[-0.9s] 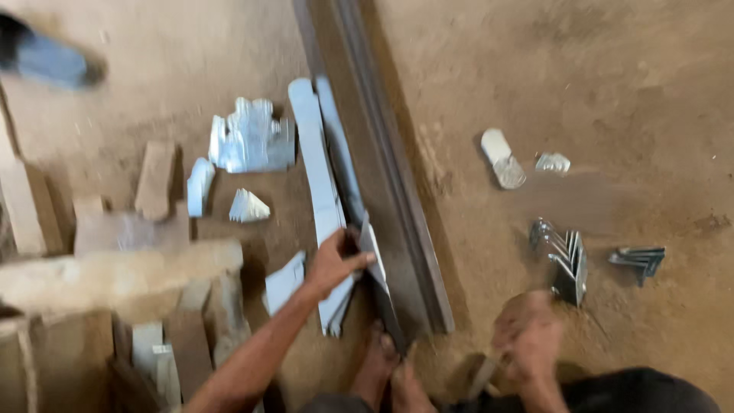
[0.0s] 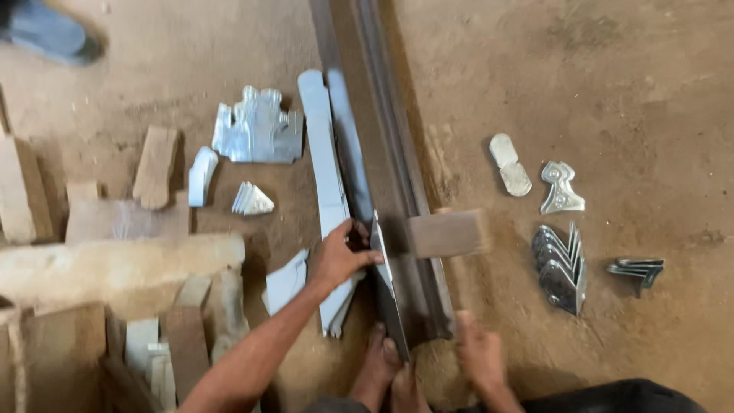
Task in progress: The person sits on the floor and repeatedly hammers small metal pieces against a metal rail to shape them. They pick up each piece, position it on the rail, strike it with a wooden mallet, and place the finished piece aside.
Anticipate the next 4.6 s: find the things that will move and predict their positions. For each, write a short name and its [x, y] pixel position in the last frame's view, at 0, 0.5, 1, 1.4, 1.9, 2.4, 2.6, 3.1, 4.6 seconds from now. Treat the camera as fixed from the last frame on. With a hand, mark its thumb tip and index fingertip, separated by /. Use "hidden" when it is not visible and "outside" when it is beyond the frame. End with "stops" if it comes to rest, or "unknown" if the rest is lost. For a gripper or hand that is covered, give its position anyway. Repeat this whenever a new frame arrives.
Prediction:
wooden mallet: [447, 234] [484, 263] [478, 265] [479, 272] stops
triangular sheet metal piece: [381, 250] [375, 255] [372, 257] [334, 289] [320, 304] stops
triangular sheet metal piece: [287, 281] [287, 281] [287, 281] [287, 281] [291, 274] [295, 270] [299, 270] [363, 258] [358, 249]
left hand: [382, 258]/[363, 240] [383, 258]/[363, 241] [393, 256]/[371, 234] [339, 305]/[326, 269] [294, 295]/[271, 270] [305, 288]/[276, 266] [299, 284]/[279, 261] [371, 272]/[360, 239] [354, 253]/[345, 222]
right hand: [465, 315]/[456, 329] [500, 328]/[485, 339] [482, 347]/[484, 367] [494, 349]/[503, 347] [489, 344]/[498, 343] [488, 343]/[497, 342] [487, 340]/[495, 337] [376, 306]/[379, 263] [479, 345]/[494, 334]

